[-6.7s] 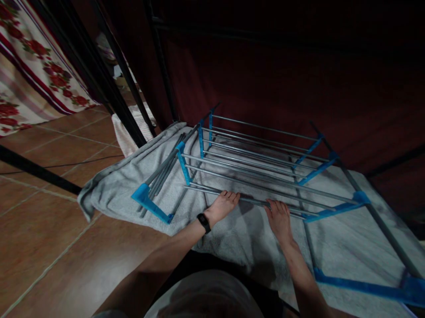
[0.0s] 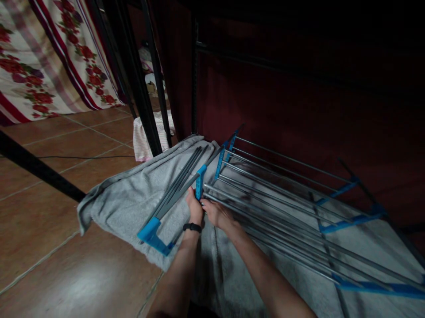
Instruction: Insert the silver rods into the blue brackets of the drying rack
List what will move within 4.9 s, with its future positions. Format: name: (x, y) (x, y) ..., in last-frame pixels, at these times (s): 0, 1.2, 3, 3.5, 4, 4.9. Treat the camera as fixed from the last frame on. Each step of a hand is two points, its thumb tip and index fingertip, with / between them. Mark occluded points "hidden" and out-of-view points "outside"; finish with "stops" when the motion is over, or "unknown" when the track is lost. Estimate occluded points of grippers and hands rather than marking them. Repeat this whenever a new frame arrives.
drying rack with blue brackets: hidden (275, 211) hidden (272, 210) (272, 209) (270, 199)
silver rod: (266, 237) (270, 240) (271, 240) (272, 241) (267, 236) (260, 229)
right hand: (204, 207)/(199, 206) (206, 206)/(205, 198) (210, 206)/(209, 206) (210, 205)/(211, 207) unknown

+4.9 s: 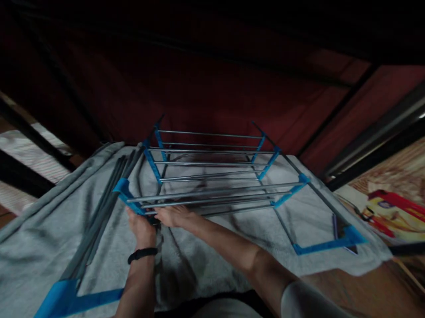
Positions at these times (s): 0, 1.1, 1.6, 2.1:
left hand: (128, 208)/(142, 211) (128, 209)/(141, 213) (124, 209)/(145, 205) (118, 199)/(139, 202)
right hand: (154, 219)/(151, 213) (187, 231)/(178, 224) (195, 218)/(184, 210) (177, 210)/(174, 206)

